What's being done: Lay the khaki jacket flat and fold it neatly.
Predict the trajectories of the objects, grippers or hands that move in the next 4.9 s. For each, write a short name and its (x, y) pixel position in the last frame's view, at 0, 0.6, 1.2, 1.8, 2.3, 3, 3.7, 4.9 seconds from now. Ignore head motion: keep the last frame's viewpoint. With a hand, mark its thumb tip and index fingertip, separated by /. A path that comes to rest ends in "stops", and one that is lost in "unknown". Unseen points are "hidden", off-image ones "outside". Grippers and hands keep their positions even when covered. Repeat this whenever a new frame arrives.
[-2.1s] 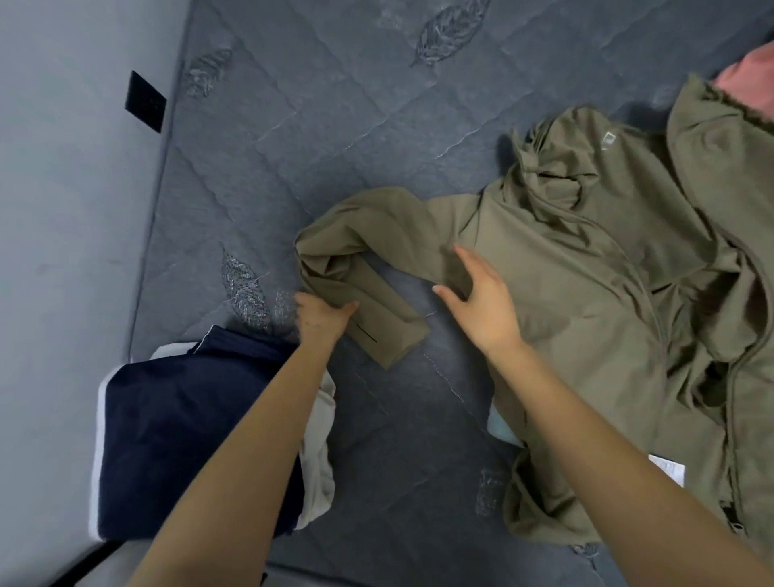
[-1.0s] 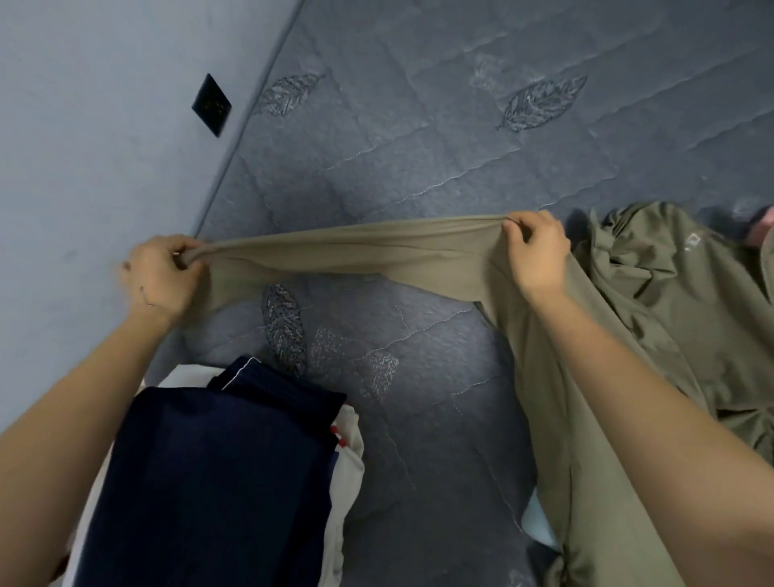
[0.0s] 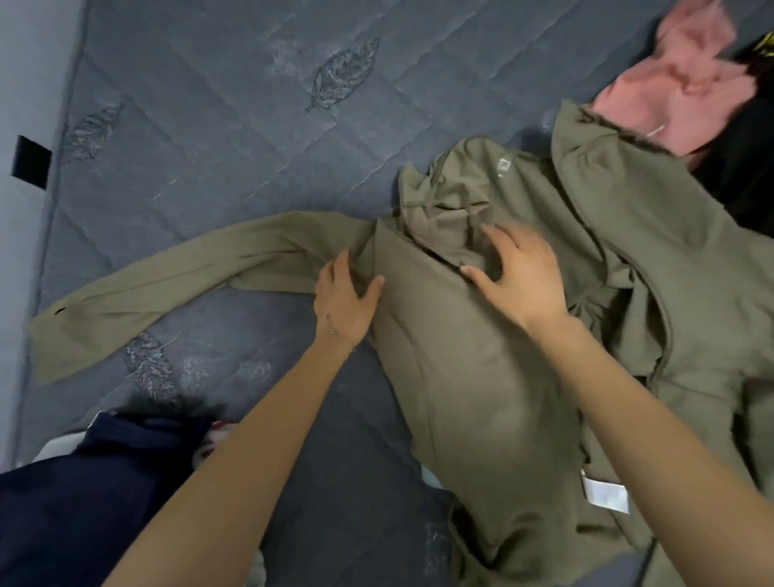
khaki hooded jacket: (532, 351) (582, 335) (572, 343) (613, 360) (581, 365) (595, 378) (571, 376) (575, 376)
left hand: (380, 277)/(346, 249) (445, 196)/(446, 213) (532, 215)/(529, 194) (624, 216)/(635, 223) (563, 263)/(567, 275) (557, 355)/(561, 364) (613, 542)/(611, 531) (634, 531)/(635, 476)
right hand: (464, 268)/(484, 228) (531, 288)/(534, 309) (593, 287)/(598, 285) (692, 328)/(694, 322) (621, 409)/(607, 375) (698, 517)/(692, 481) (679, 537)/(711, 504) (735, 511)/(764, 513)

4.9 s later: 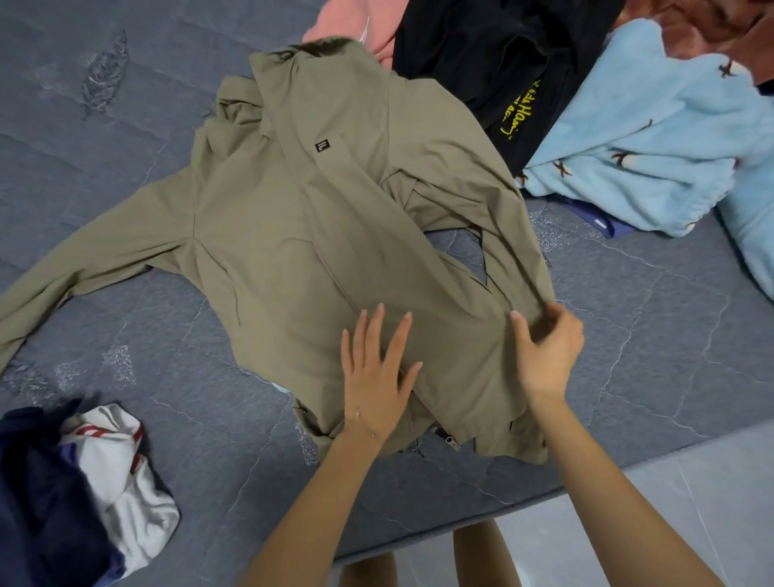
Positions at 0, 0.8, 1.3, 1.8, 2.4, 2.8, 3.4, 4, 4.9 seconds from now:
khaki hooded jacket: (345, 254) (348, 239) (346, 211) (375, 163) (430, 137) (485, 94) (509, 122) (515, 117) (375, 181)
left hand: (419, 357)/(404, 314) (487, 161)/(502, 131) (525, 100)/(516, 109) (550, 43)/(551, 32) (713, 73)/(703, 82) outside/(733, 13) outside/(760, 132) outside (491, 15)/(500, 9)
right hand: (511, 315)/(543, 309) (533, 282)/(546, 296) (637, 217)/(649, 229) (742, 101)/(759, 93) (712, 140)/(725, 129) outside outside outside (616, 50)/(632, 21)

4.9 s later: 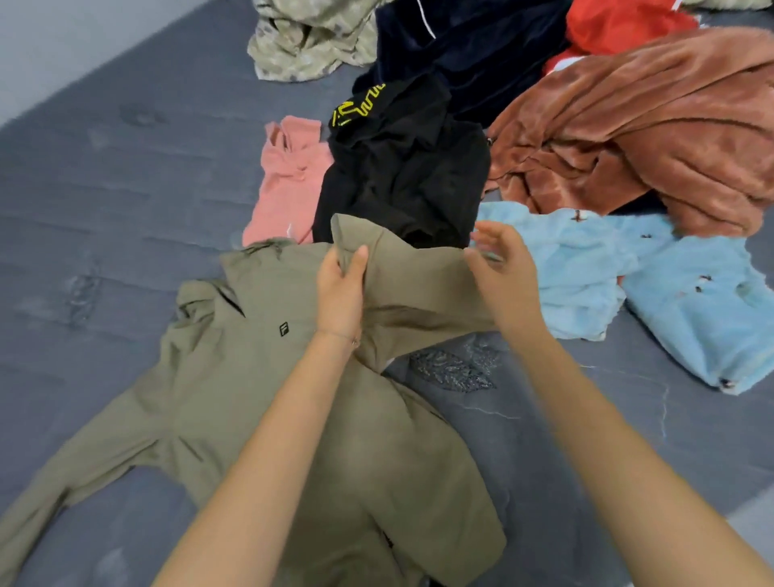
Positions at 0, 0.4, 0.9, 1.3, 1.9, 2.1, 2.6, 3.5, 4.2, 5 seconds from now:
khaki hooded jacket: (296, 405) (280, 415) (272, 422) (263, 413) (253, 431) (235, 438) (188, 450) (132, 467) (169, 454) (268, 404)
left hand: (363, 250)/(369, 244) (188, 332)/(192, 315) (135, 404)/(145, 395) (140, 427)/(144, 420) (164, 442)/(137, 416) (91, 479)/(57, 458) outside outside (89, 437)/(82, 417) (191, 384)/(197, 379)
right hand: (468, 252)/(475, 228) (322, 300)/(340, 260) (321, 333)/(330, 307) (284, 284)/(290, 280) (193, 390)/(183, 342) (134, 432)/(119, 382) (85, 488)/(63, 443) (55, 507)/(33, 466) (36, 426)/(54, 430) (286, 288)/(276, 298)

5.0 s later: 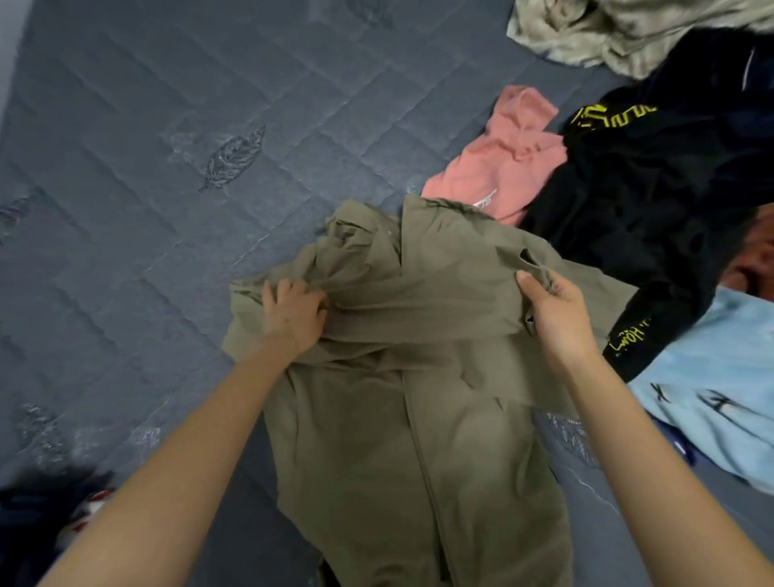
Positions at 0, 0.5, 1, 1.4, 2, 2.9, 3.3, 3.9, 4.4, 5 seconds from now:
khaki hooded jacket: (411, 375) (422, 375) (417, 386) (415, 405) (411, 405) (410, 452) (410, 438) (402, 483) (404, 504) (406, 492)
left hand: (322, 307)/(323, 304) (329, 314)/(321, 287) (378, 361)/(363, 317) (390, 536)/(371, 479) outside/(331, 551) outside outside outside outside outside
right hand: (518, 272)/(507, 278) (579, 298)/(623, 255) (456, 352)/(475, 311) (445, 525)/(461, 462) (538, 576)/(568, 521) outside outside outside outside outside

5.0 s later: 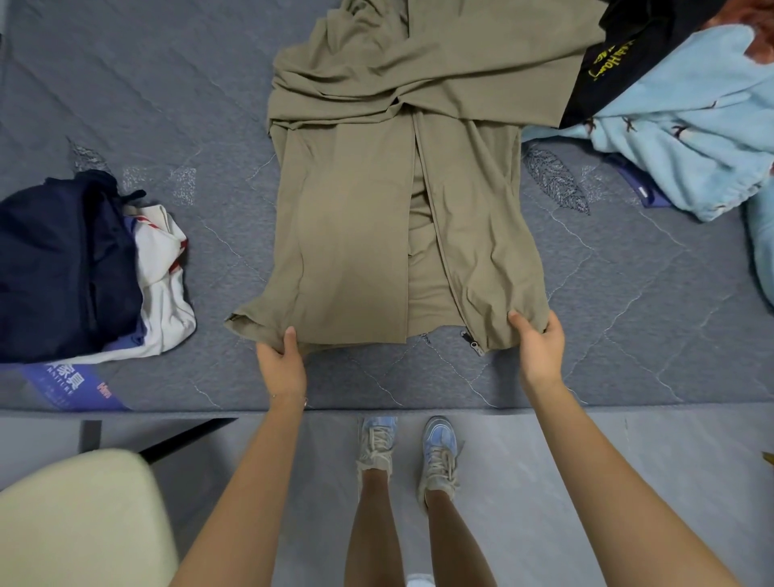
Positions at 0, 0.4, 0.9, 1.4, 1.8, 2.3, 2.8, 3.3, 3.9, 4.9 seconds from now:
khaki hooded jacket: (405, 163) (403, 176) (399, 197) (402, 193) (399, 158) (396, 83) (408, 83) (416, 88) stops
left hand: (289, 331)/(279, 323) (284, 376)/(274, 377) (283, 374)/(261, 367) (316, 356)/(279, 349) (313, 264)/(272, 265) (289, 48)/(266, 59) (367, 62)/(368, 37) (418, 11)/(422, 14) (422, 38)/(421, 12) (366, 43)/(365, 35)
right hand: (509, 314)/(518, 306) (527, 352)/(537, 359) (516, 368)/(523, 364) (486, 361)/(487, 356) (482, 254)/(484, 253) (507, 47)/(519, 45) (504, 18)/outside (520, 18)/outside outside outside

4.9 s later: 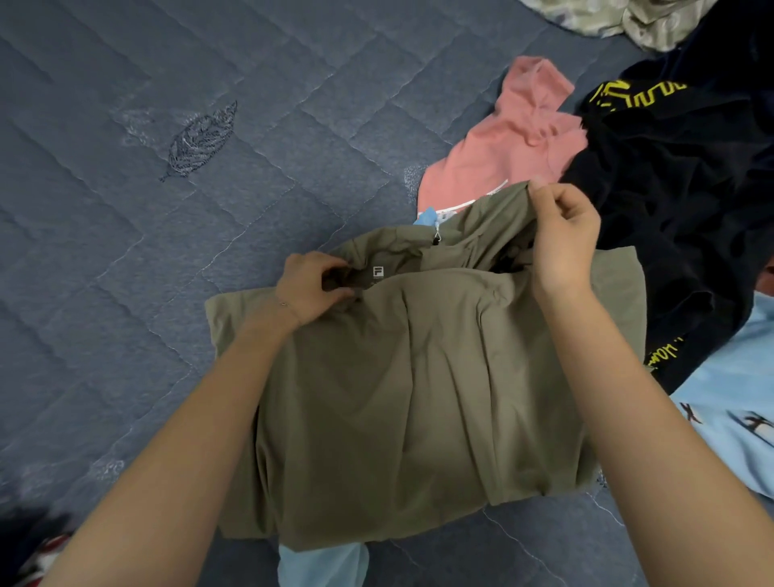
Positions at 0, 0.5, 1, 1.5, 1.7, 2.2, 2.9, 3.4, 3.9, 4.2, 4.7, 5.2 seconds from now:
khaki hooded jacket: (423, 381) (422, 388) (423, 398) (414, 379) (414, 377) (419, 372) (426, 377) (426, 402) (424, 401) (415, 389) (417, 401) (421, 411)
left hand: (347, 285)/(344, 268) (317, 247)/(326, 254) (356, 302)/(352, 316) (301, 192)/(312, 199) (298, 201)/(311, 205) (368, 211)/(371, 225) (392, 176)/(397, 172) (349, 323)/(363, 307) (404, 381)/(381, 322) (421, 416)/(398, 358) (580, 483)/(547, 391) (614, 440)/(533, 377)
right hand: (533, 184)/(534, 208) (509, 219)/(509, 265) (469, 320)/(463, 328) (440, 252)/(473, 216) (452, 240)/(458, 261) (517, 135)/(504, 123) (567, 162)/(561, 150) (528, 317)/(535, 306) (441, 383)/(448, 330) (437, 400)/(449, 342) (575, 378)/(642, 336) (542, 363)/(547, 331)

